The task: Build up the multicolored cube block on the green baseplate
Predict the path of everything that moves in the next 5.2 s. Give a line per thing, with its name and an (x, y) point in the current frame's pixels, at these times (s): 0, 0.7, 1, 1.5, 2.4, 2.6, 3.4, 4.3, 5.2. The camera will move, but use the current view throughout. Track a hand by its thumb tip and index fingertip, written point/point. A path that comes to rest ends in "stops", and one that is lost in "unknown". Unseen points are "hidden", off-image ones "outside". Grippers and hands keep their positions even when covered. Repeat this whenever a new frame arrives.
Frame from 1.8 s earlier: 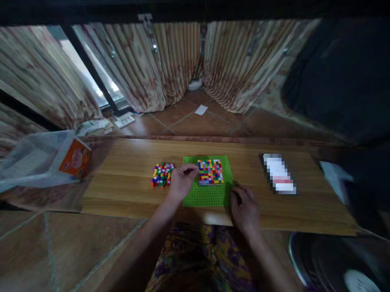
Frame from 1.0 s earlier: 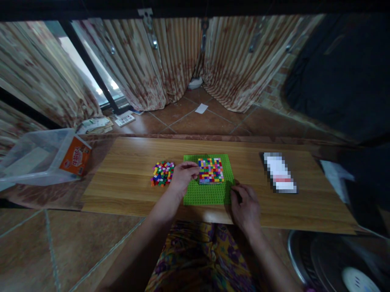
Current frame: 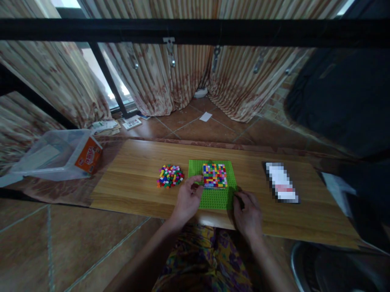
left hand: (202, 188)/(203, 180) (166, 190)/(171, 189) (167, 189)/(170, 191) (183, 186)/(186, 184) (205, 179)/(207, 177) (206, 178)/(206, 177) (206, 178)/(206, 178) (205, 180)/(204, 180) (207, 174)/(205, 176)

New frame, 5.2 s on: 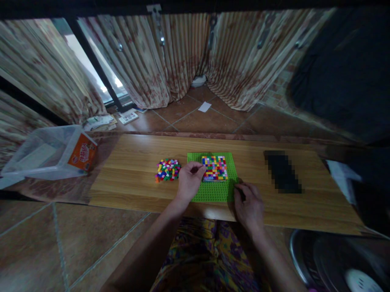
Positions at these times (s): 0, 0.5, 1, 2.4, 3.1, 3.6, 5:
left hand: (205, 167)/(204, 169) (206, 167)/(204, 169) (205, 166)/(204, 170) (195, 178)/(197, 177) (205, 170)/(209, 170) (206, 171)/(210, 171) (199, 174)/(195, 170)

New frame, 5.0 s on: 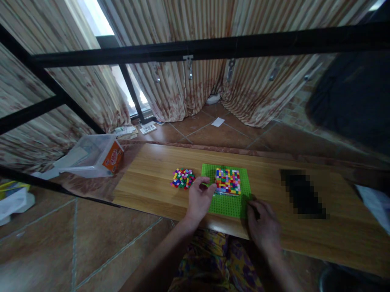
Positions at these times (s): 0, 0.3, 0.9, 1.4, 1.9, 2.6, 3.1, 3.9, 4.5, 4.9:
left hand: (213, 185)/(209, 181) (170, 189)/(173, 183) (172, 187)/(175, 188) (181, 189)/(184, 187) (185, 182)/(189, 179) (211, 184)/(214, 183) (222, 183)/(226, 182) (221, 182)/(225, 184) (221, 184)/(225, 184) (223, 187)/(225, 186)

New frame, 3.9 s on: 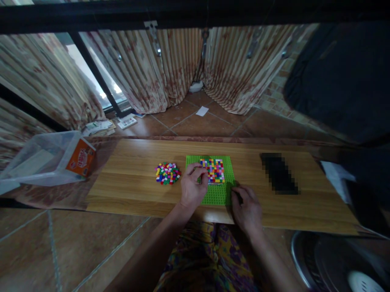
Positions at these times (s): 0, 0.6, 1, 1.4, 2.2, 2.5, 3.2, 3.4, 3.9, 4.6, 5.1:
small yellow brick: hidden hidden hidden hidden hidden hidden (161, 174) (164, 174) (188, 186) hidden hidden
left hand: (205, 174)/(209, 175) (205, 175)/(209, 175) (208, 179)/(209, 177) (199, 181)/(199, 172) (157, 173)/(160, 173) (155, 173)/(159, 172) (161, 175)/(160, 174) (163, 178)/(162, 175) (172, 189)/(173, 182) (182, 184)/(185, 185) (176, 182)/(180, 180)

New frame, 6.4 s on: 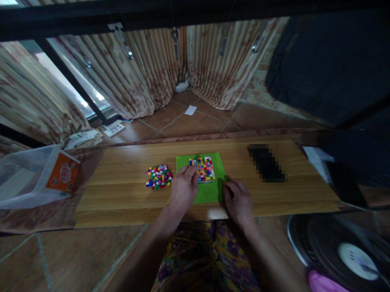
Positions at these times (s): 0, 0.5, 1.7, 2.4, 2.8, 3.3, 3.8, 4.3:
small yellow brick: hidden hidden hidden hidden hidden (172, 185) (171, 188) (206, 175)
left hand: (196, 174)/(201, 170) (197, 173)/(201, 173) (174, 182)/(176, 170) (156, 187)/(156, 169) (171, 183)/(167, 166) (166, 180)/(171, 173) (164, 178)/(169, 171) (165, 177)/(168, 168)
right hand: (226, 188)/(222, 186) (225, 188)/(222, 186) (225, 188)/(222, 186) (174, 193)/(170, 190) (172, 185)/(169, 186) (175, 187)/(170, 188) (172, 189)/(169, 192) (208, 175)/(205, 174)

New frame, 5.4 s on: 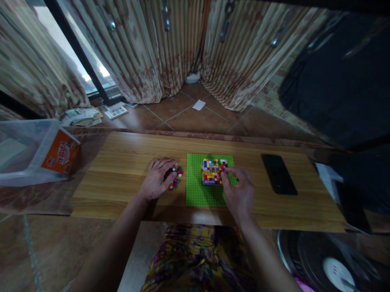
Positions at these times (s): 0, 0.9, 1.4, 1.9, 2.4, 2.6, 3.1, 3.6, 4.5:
small red brick: hidden hidden hidden hidden hidden (182, 181) (222, 177) (219, 173) (219, 174)
right hand: (225, 173)/(224, 172) (219, 171)/(222, 168) (226, 177)/(223, 173) (186, 177)/(179, 175) (183, 175)/(179, 177) (186, 182)/(180, 182) (227, 179)/(223, 178) (221, 175)/(220, 179) (223, 174)/(220, 178)

